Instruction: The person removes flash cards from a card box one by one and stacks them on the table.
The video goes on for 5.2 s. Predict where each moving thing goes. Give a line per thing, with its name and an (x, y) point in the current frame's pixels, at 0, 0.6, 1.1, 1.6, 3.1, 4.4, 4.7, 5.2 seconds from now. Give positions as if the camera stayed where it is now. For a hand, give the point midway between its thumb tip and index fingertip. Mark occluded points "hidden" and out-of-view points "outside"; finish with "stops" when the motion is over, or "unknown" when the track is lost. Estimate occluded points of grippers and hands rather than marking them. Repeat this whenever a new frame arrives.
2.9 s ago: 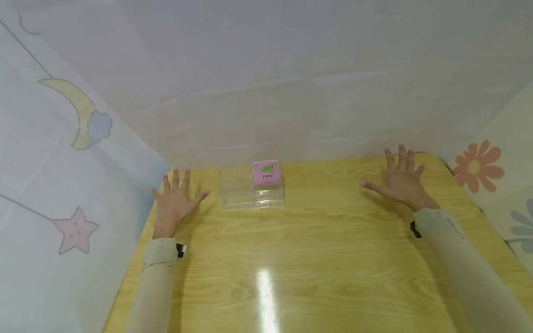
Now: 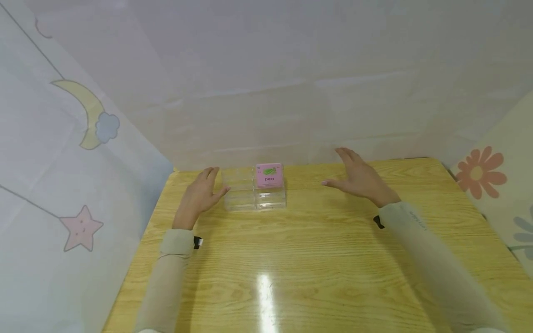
left hand: (228, 178) (237, 175) (241, 173) (242, 169) (250, 166) stops
right hand: (335, 165) (320, 167) (313, 165) (304, 164) (279, 167) (274, 174) stops

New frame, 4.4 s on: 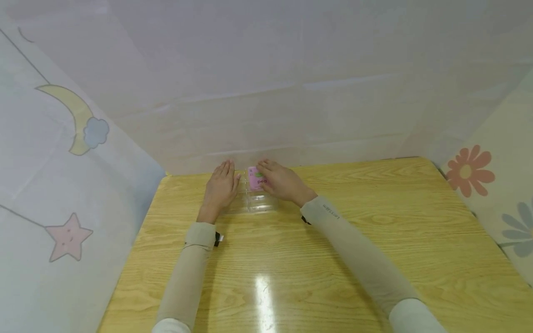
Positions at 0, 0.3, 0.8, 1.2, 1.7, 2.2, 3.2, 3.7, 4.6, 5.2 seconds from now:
pink pea flash card: (259, 179) (259, 178) (259, 178) (260, 178) (261, 178) (262, 176) (266, 166) (278, 167) (309, 182) (324, 194)
right hand: (264, 176) (263, 176) (264, 176) (265, 174) (267, 173) (268, 171) (279, 161) (292, 159) (326, 175) (338, 184)

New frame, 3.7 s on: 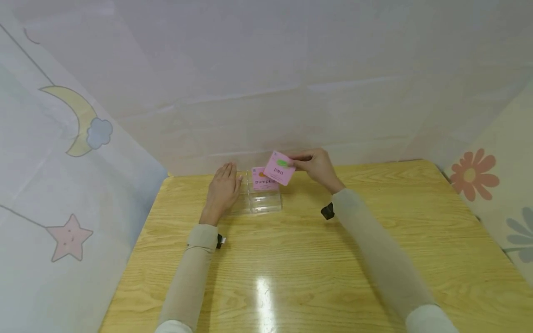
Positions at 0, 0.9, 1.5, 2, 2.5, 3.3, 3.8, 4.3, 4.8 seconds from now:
pink pea flash card: (280, 168) (310, 184) (326, 196) (330, 203) (331, 207) stops
right hand: (294, 161) (328, 177) (340, 186) (343, 193) (342, 197) (341, 200) (341, 201) (340, 199) (335, 192)

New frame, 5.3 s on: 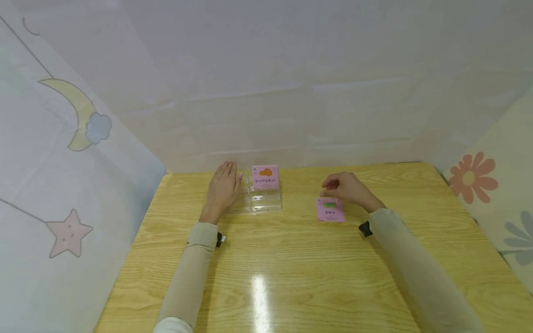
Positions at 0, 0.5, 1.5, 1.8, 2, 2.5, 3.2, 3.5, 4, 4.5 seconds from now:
right hand: (328, 192) (323, 190) (303, 177) (296, 176) (292, 173) (281, 173) (271, 175) stops

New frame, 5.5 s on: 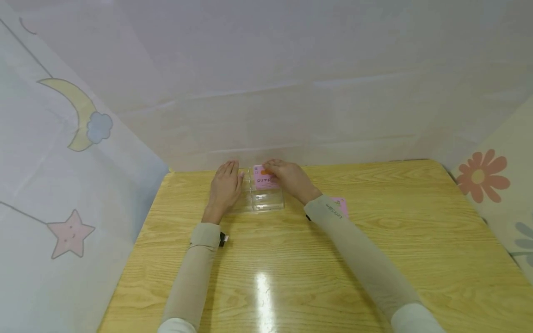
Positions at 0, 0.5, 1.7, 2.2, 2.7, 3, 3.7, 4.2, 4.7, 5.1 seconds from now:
pink pumpkin flash card: (266, 177) (266, 176) (267, 171) (271, 165) (278, 167) (285, 169) (300, 178) (315, 187) (326, 199) (332, 205)
right hand: (272, 172) (271, 170) (272, 166) (281, 158) (291, 158) (298, 160) (315, 169) (329, 177) (337, 188) (341, 193)

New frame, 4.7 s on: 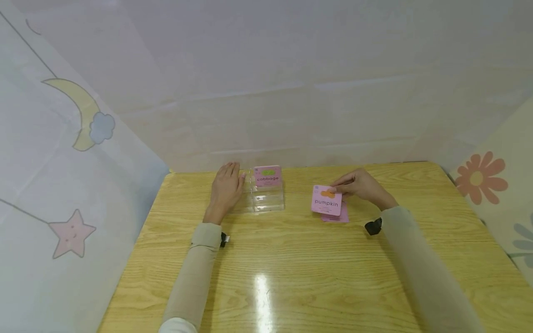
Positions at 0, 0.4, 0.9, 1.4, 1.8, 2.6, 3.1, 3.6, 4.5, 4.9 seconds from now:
pink pumpkin flash card: (326, 200) (331, 206) stops
right hand: (337, 189) (341, 194) (344, 197) (343, 197) (343, 198) (346, 201) (344, 196) (337, 190) (304, 180) (290, 177)

